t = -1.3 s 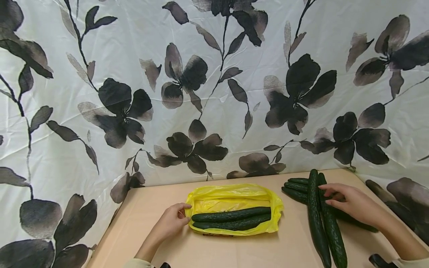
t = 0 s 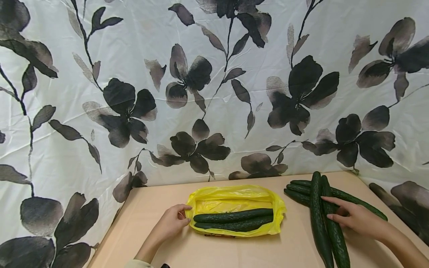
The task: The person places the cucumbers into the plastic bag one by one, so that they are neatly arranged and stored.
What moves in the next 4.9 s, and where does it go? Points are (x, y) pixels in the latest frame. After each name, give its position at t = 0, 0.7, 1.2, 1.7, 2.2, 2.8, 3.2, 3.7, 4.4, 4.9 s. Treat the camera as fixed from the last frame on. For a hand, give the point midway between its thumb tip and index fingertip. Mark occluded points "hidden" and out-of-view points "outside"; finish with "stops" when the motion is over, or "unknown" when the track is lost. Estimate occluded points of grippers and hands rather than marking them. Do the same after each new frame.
dark green cucumber: (334, 223) (334, 220) (336, 213) (331, 204) (317, 196) (300, 188) (285, 183) (264, 178) (238, 178) (234, 186)
right hand: (326, 207) (326, 208) (328, 202) (324, 195) (311, 191) (295, 185) (281, 183) (262, 180) (239, 182) (235, 192)

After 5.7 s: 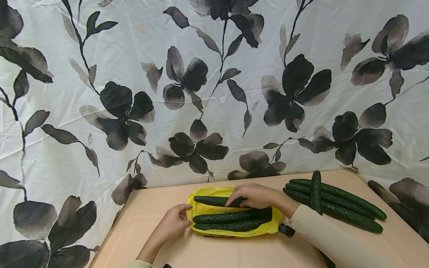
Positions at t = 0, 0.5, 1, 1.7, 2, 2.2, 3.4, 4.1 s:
right hand: (233, 208) (233, 209) (230, 209) (234, 206) (242, 202) (249, 198) (302, 199) (316, 203)

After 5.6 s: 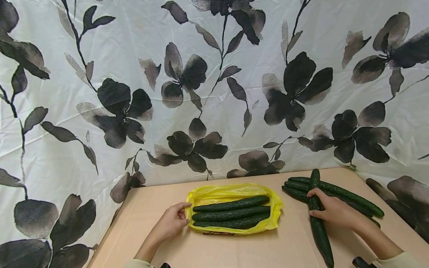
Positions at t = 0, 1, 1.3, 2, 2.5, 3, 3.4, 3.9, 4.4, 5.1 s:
dark green cucumber with tapered end: (317, 219) (316, 218) (312, 214) (301, 202) (288, 194) (270, 181) (255, 177) (237, 178) (225, 181) (225, 195)
right hand: (308, 204) (308, 202) (304, 199) (293, 190) (281, 185) (266, 177) (253, 175) (236, 181) (224, 186) (225, 197)

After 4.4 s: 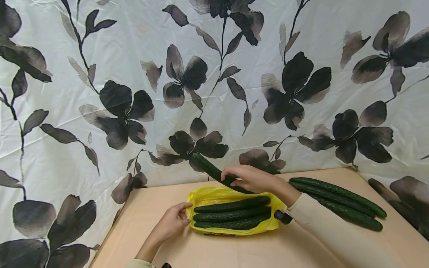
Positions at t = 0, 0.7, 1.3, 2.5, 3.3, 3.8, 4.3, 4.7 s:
dark green cucumber with tapered end: (227, 179) (227, 194) (231, 198) stops
right hand: (226, 185) (226, 196) (228, 198) (225, 197) (238, 188) (254, 186) (274, 185) (290, 187)

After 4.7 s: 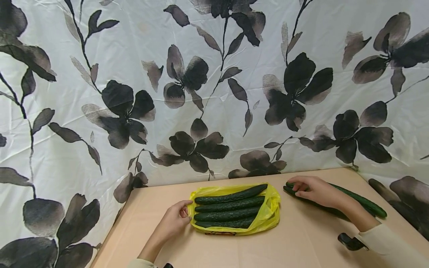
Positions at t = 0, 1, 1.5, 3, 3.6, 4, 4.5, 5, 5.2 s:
thick dark green cucumber: (332, 210) (332, 210) (332, 210) (331, 210) (330, 209) (325, 208) (314, 200) (300, 193) (292, 188)
right hand: (292, 189) (315, 198) (320, 204) (329, 215) (328, 215) (322, 211) (314, 203) (302, 193) (296, 191)

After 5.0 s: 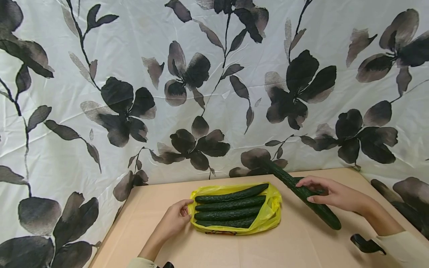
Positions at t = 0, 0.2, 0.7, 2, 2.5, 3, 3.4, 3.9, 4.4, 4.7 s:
thick dark green cucumber: (304, 194) (296, 189) (275, 182) (230, 184) (227, 193) (228, 201) (230, 209) stops
right hand: (304, 193) (298, 190) (279, 186) (234, 190) (234, 200) (235, 209) (237, 214) stops

